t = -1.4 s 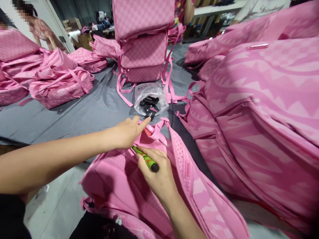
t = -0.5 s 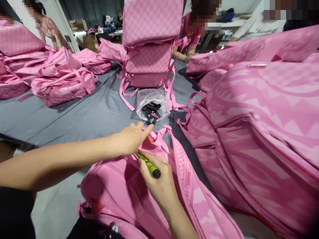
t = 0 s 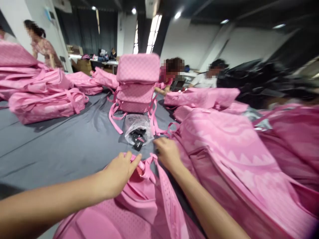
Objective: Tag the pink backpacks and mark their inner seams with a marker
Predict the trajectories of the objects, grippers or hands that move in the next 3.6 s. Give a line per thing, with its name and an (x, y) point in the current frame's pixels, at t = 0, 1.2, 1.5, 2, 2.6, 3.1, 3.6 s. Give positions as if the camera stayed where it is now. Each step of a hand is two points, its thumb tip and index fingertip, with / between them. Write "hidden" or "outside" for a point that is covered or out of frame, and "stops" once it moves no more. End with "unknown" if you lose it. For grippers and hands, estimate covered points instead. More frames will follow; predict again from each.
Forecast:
green marker with black end: hidden (164, 170) (142, 184) (128, 195) (119, 178) (118, 177) (118, 180)
pink patterned backpack: (132, 209) outside outside outside outside outside outside
small black tag: (139, 144) (146, 171) (132, 185) hidden hidden hidden hidden
left hand: (116, 180)/(139, 156) (122, 168)/(139, 153) (121, 174)/(129, 154) (114, 187)/(119, 160) (105, 177)/(115, 161) stops
right hand: (158, 150)/(152, 146) (153, 170)/(152, 172) (141, 187)/(136, 185) (124, 195)/(127, 197) (111, 181)/(112, 187) (113, 179)/(112, 184) (112, 182)/(114, 174)

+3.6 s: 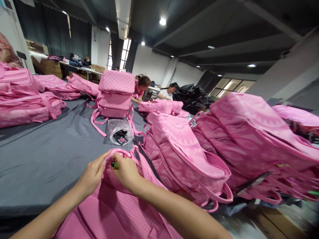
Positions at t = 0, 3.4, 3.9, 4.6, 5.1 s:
green marker with black end: (115, 165) (260, 210) (258, 169) outside outside
pink patterned backpack: (120, 206) (126, 63) stops
pink patterned backpack: (183, 146) (177, 152) (184, 161) (108, 207) (95, 193)
left hand: (107, 161)/(111, 153) (167, 127)/(158, 118) (143, 137)/(137, 136) (97, 190)/(96, 172) outside/(89, 212)
right hand: (111, 167)/(111, 162) (248, 194)/(240, 198) (242, 162)/(236, 159) outside (147, 202)/(148, 185)

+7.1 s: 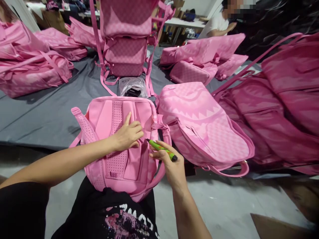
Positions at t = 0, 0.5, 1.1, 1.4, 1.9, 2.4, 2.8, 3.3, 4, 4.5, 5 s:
green marker with black end: (162, 150) (162, 148) (160, 147) (158, 147) (156, 151) (159, 161) (148, 156) (155, 156) (150, 149) (155, 147) (152, 148)
pink patterned backpack: (121, 146) (122, 141) (121, 140) (120, 142) (118, 149) (124, 188) (132, 177) (138, 173) (136, 166) (138, 162) (138, 160)
left hand: (140, 144)/(139, 137) (142, 141)/(141, 137) (141, 139)/(140, 136) (141, 140)/(140, 136) (137, 136)/(137, 135) (134, 149)/(138, 147) (125, 130)/(133, 107) (135, 143)/(158, 117) (139, 134)/(157, 113) (143, 125)/(157, 113) (141, 125)/(160, 115)
right hand: (160, 148)/(157, 142) (150, 143)/(151, 143) (150, 142)/(151, 142) (150, 142)/(150, 142) (147, 149)/(146, 145) (150, 156)/(142, 145) (140, 154)/(135, 146) (147, 153)/(148, 142) (145, 148)/(140, 143) (148, 146)/(143, 143) (147, 145)/(143, 140)

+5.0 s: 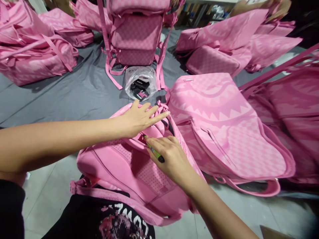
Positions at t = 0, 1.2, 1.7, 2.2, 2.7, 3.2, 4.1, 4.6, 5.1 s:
green marker with black end: (155, 152) (161, 150) (159, 149) (160, 144) (158, 145) (159, 146) (148, 140) stops
pink patterned backpack: (137, 164) (138, 163) (136, 158) (137, 156) (137, 158) (138, 162) (144, 172) (147, 168) (150, 167)
left hand: (145, 123)/(169, 112) (141, 125)/(154, 103) (149, 127)/(173, 109) (152, 127)/(172, 108) (152, 125)/(171, 108) (151, 127)/(171, 108) (131, 125)/(152, 98) (132, 124)/(155, 99) (132, 122)/(154, 99)
right hand: (149, 148)/(145, 141) (155, 147)/(150, 141) (153, 145)/(149, 138) (154, 142)/(150, 137) (153, 142)/(149, 139) (152, 142)/(149, 139) (143, 138)/(140, 130) (144, 138)/(141, 131) (145, 138)/(143, 130)

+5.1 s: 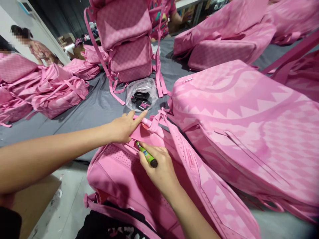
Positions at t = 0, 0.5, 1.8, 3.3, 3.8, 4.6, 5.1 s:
green marker with black end: (147, 155) (143, 151) (145, 136) (138, 143) (162, 90) (158, 94) (156, 97)
pink patterned backpack: (152, 186) (154, 181) (143, 181) (141, 178) (133, 160) (148, 134) (133, 149)
left hand: (129, 137)/(147, 111) (130, 137)/(146, 110) (128, 132)/(144, 109) (128, 134)/(142, 111) (126, 135)/(142, 112) (127, 135)/(145, 113) (127, 106)/(135, 104)
right hand: (141, 152)/(138, 144) (136, 148)/(133, 140) (145, 132)/(143, 128) (133, 144)/(130, 140) (150, 94)/(146, 90) (146, 108)/(145, 109) (153, 96)/(141, 93)

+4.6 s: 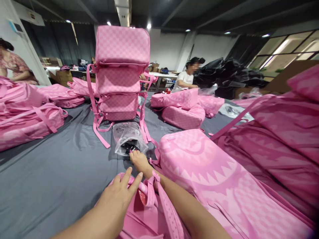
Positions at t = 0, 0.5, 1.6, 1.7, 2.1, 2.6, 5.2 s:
green marker with black end: (163, 171) (161, 172) (131, 237) (133, 235) (111, 214) (125, 223) (237, 165)
pink patterned backpack: (145, 212) outside outside outside outside outside (193, 125)
small black tag: (132, 151) (146, 173) hidden hidden hidden hidden hidden
left hand: (115, 211)/(139, 175) (130, 186)/(134, 172) outside/(105, 203) outside/(105, 202) outside/(104, 204) outside/(103, 207) (184, 144)/(184, 129)
right hand: (133, 158)/(131, 157) (156, 169)/(144, 163) outside/(132, 238) outside (107, 221)/(112, 225) (118, 227)/(120, 238) (223, 139)/(228, 144)

